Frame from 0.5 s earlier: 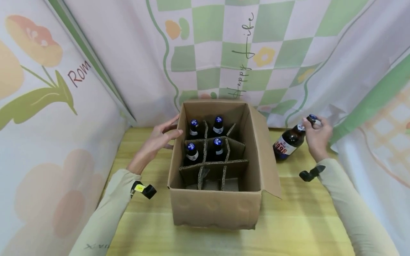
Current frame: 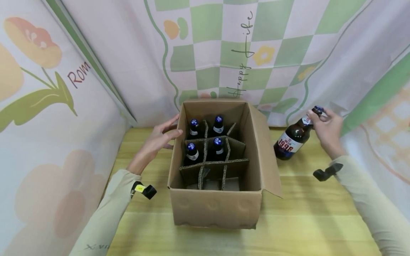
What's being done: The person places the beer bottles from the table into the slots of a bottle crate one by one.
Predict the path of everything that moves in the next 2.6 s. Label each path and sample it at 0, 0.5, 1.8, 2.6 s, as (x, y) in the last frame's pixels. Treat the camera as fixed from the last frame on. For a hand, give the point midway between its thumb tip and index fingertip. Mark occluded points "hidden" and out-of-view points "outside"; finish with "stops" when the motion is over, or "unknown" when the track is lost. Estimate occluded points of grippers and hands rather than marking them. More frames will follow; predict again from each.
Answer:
brown beer bottle with blue cap: (294, 138) (302, 132) (309, 95) (277, 100)
right hand: (324, 109) (327, 102) (356, 60) (315, 57)

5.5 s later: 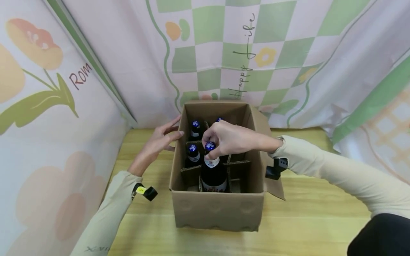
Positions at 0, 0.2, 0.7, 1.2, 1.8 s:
brown beer bottle with blue cap: (213, 173) (215, 175) (215, 180) stops
right hand: (215, 156) (219, 161) (223, 174) (222, 182) (223, 167)

